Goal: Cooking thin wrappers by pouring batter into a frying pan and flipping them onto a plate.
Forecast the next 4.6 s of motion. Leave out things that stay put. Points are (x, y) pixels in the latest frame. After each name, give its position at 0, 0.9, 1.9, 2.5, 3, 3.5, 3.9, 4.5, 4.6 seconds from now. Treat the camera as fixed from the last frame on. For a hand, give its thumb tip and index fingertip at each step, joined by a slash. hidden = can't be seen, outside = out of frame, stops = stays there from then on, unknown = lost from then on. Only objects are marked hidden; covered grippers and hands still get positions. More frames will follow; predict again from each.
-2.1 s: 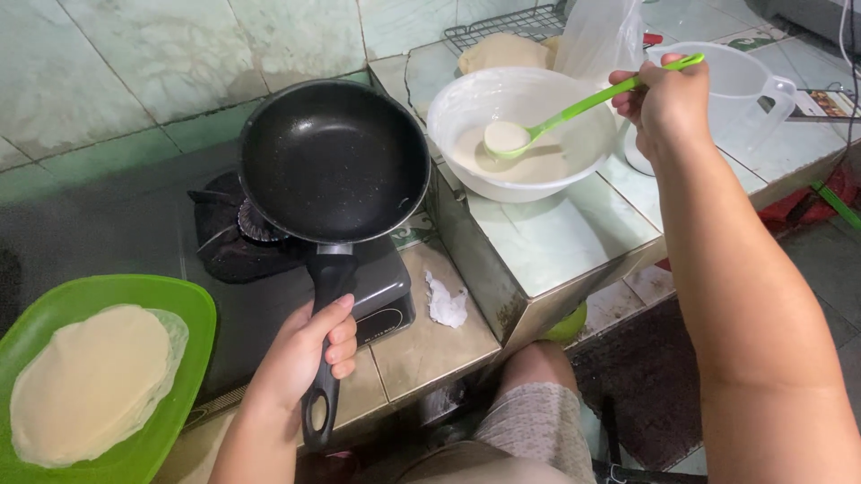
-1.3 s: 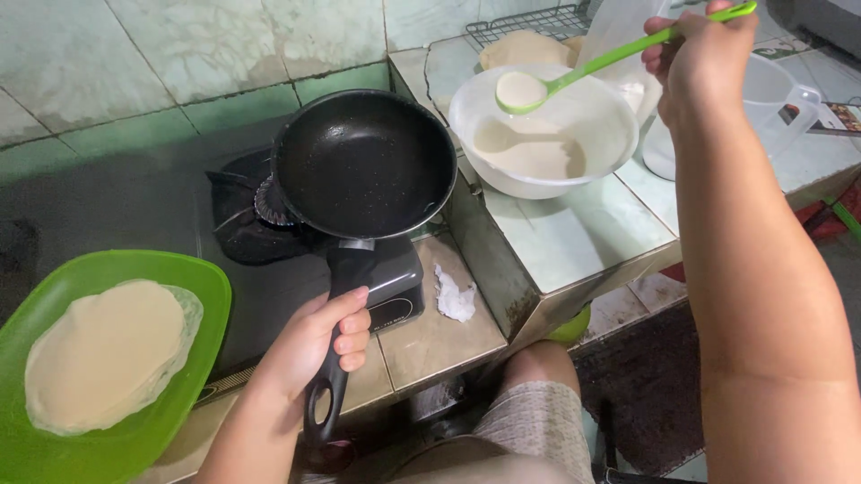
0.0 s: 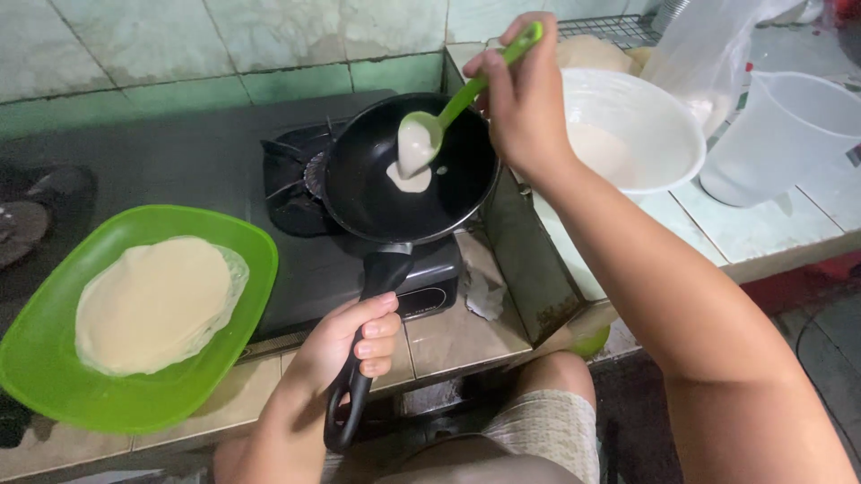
black frying pan: (410, 171) (394, 163) (384, 156) (374, 153) (372, 162) (368, 146) (371, 133) (370, 145) (371, 146)
green plastic ladle: (465, 95) (460, 120) (461, 94) (422, 85) (389, 79) (429, 72) (450, 78) (448, 73) (447, 71)
left hand: (385, 298)/(370, 325) (377, 269)/(353, 288) (400, 240)/(390, 255) (403, 232)/(394, 254) (400, 272)/(387, 300) (376, 274)/(364, 286) (365, 254)/(344, 275) (373, 234)/(368, 246) (381, 231)/(372, 247)
right hand: (497, 56)/(516, 39) (490, 83)/(509, 68) (483, 66)/(500, 52) (436, 78)/(445, 52) (401, 72)/(415, 43) (453, 45)/(482, 32) (472, 55)/(498, 49) (470, 51)/(494, 43) (468, 50)/(493, 42)

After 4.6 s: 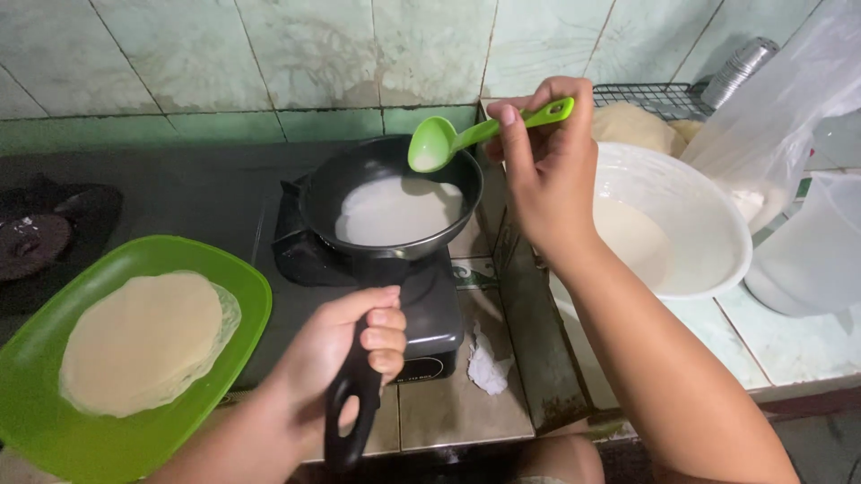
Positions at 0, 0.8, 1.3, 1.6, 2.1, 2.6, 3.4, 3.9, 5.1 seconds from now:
black frying pan: (391, 199) (414, 199) (416, 162) (399, 127) (379, 142) (347, 181) (342, 193) stops
green plastic ladle: (482, 130) (471, 120) (469, 104) (472, 95) (475, 122) (466, 136) (731, 207) (718, 222) (693, 218)
left hand: (391, 290)/(379, 308) (407, 306)/(391, 325) (406, 323)/(396, 341) (406, 323)/(400, 329) (377, 334)/(367, 346) (359, 324)/(349, 331) (352, 299)/(343, 310) (349, 289)/(348, 296) (364, 286)/(360, 297)
right hand: (507, 110)/(537, 105) (494, 104)/(525, 97) (496, 83)/(536, 82) (529, 72)/(572, 77) (519, 99)/(558, 107) (527, 107)/(557, 104) (845, 198)/(828, 202) (812, 200)/(820, 197) (771, 187)/(786, 183)

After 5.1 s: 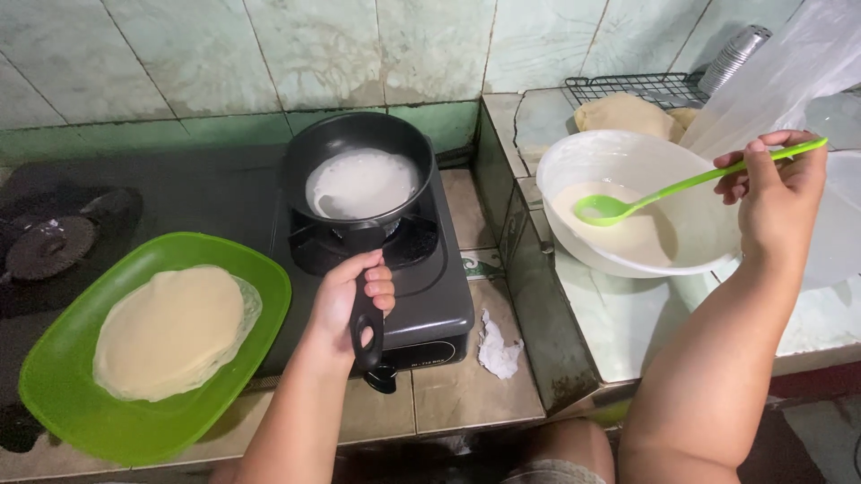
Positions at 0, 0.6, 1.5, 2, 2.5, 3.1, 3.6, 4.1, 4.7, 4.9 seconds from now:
green plastic ladle: (683, 184) (680, 184) (684, 179) (638, 197) (571, 223) stops
thin round cooked wrapper: (175, 332) (175, 332) (175, 332) (175, 332) (175, 332) (178, 329) (192, 325) (190, 325) stops
left hand: (377, 253)/(373, 264) (378, 256)/(376, 267) (352, 254)/(390, 269) (225, 352)/(226, 340) (63, 336)/(58, 326) (163, 273)/(165, 258) (165, 274)/(167, 268) (155, 270)/(159, 257) stops

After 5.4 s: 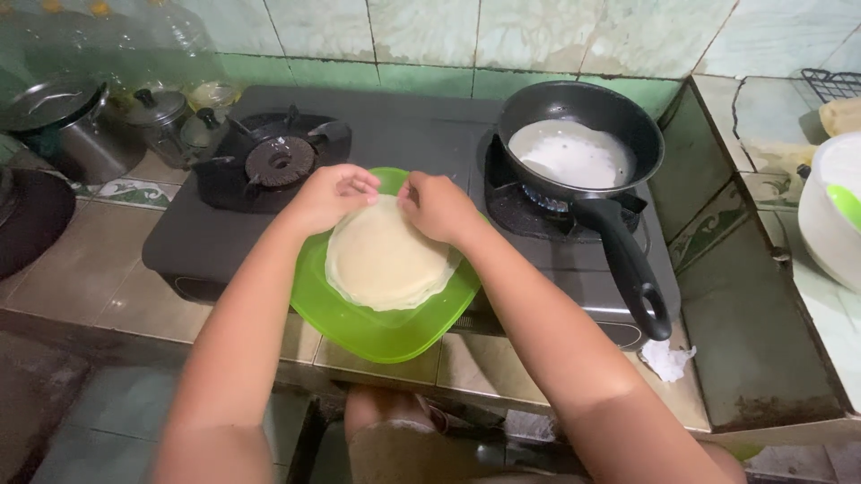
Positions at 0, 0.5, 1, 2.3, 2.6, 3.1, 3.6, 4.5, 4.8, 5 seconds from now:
thin round cooked wrapper: (390, 251) (390, 254) (387, 253) (387, 262) (385, 257) (379, 255) (384, 263) stops
left hand: (373, 201)/(376, 187) (371, 204)/(375, 191) (353, 223)/(383, 212) (410, 222)/(423, 213) (397, 200)/(418, 191) (352, 210)/(381, 201) (404, 215)/(438, 214) (396, 210)/(402, 210) (400, 204)/(405, 205) (415, 212)/(419, 214)
right hand: (402, 201)/(406, 196) (408, 198)/(411, 192) (421, 212)/(427, 193) (426, 244)/(440, 214) (431, 238)/(437, 214) (421, 250)/(440, 216) (419, 249)/(441, 207) (397, 243)/(407, 248) (397, 236)/(402, 245) (413, 245)/(420, 251)

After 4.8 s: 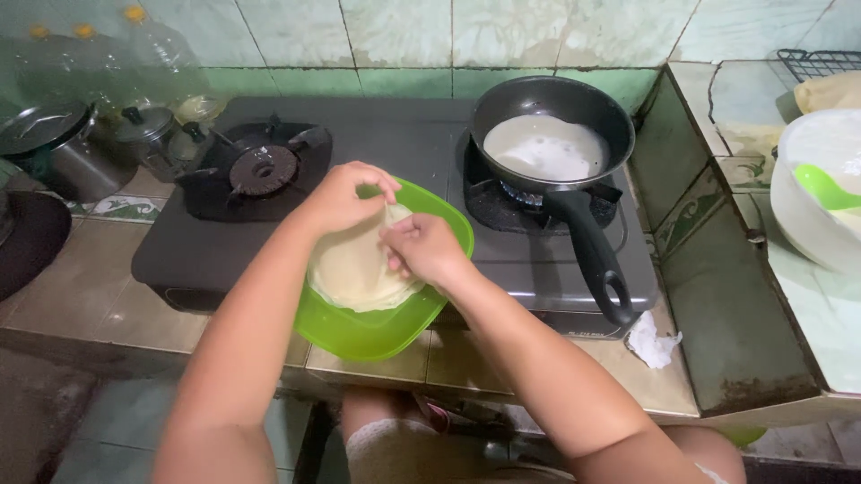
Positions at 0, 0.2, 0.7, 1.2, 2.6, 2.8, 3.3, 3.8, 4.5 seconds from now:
thin round cooked wrapper: (362, 261) (368, 262) (375, 263) (364, 254) (336, 251) stops
left hand: (384, 201)/(388, 202) (399, 209)/(403, 211) (405, 217)/(421, 209) (351, 211)/(372, 210) (473, 399)/(463, 386) (625, 461)/(632, 446) (741, 300)/(751, 268) (505, 330)/(510, 331) (328, 313)/(310, 301)
right hand: (382, 233)/(387, 241) (398, 241)/(406, 247) (419, 254)/(429, 242) (418, 247)/(423, 248) (529, 483)/(518, 476) (836, 457)/outside outside outside (715, 225)/(719, 216)

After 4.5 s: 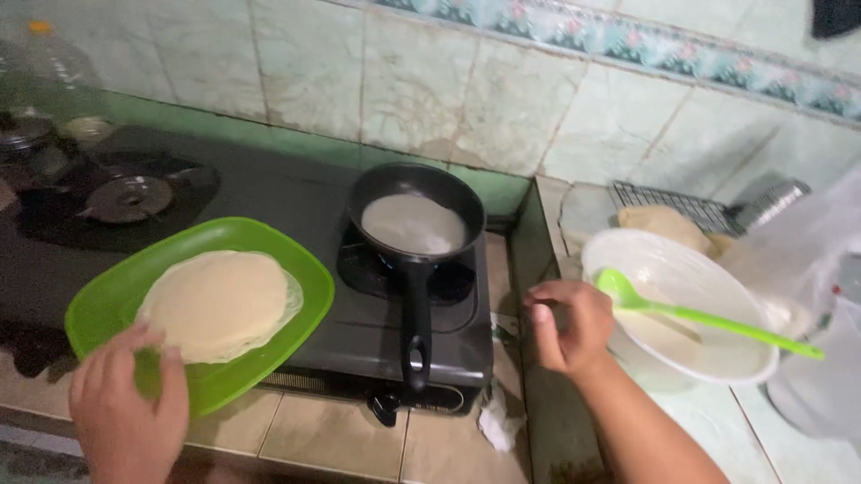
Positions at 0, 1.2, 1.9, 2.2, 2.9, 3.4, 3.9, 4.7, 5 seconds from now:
green plastic ladle: (700, 317) (700, 317) (700, 317) (700, 317) (696, 264) (746, 275) (700, 265) (693, 263) (691, 271)
right hand: (535, 304)/(536, 297) (586, 277)/(590, 272) (756, 279)/(783, 275) (736, 291)/(772, 297) (751, 241)/(756, 237) (810, 243)/(807, 242) (759, 242)/(753, 245) (745, 242)/(770, 242) (732, 244)/(755, 246)

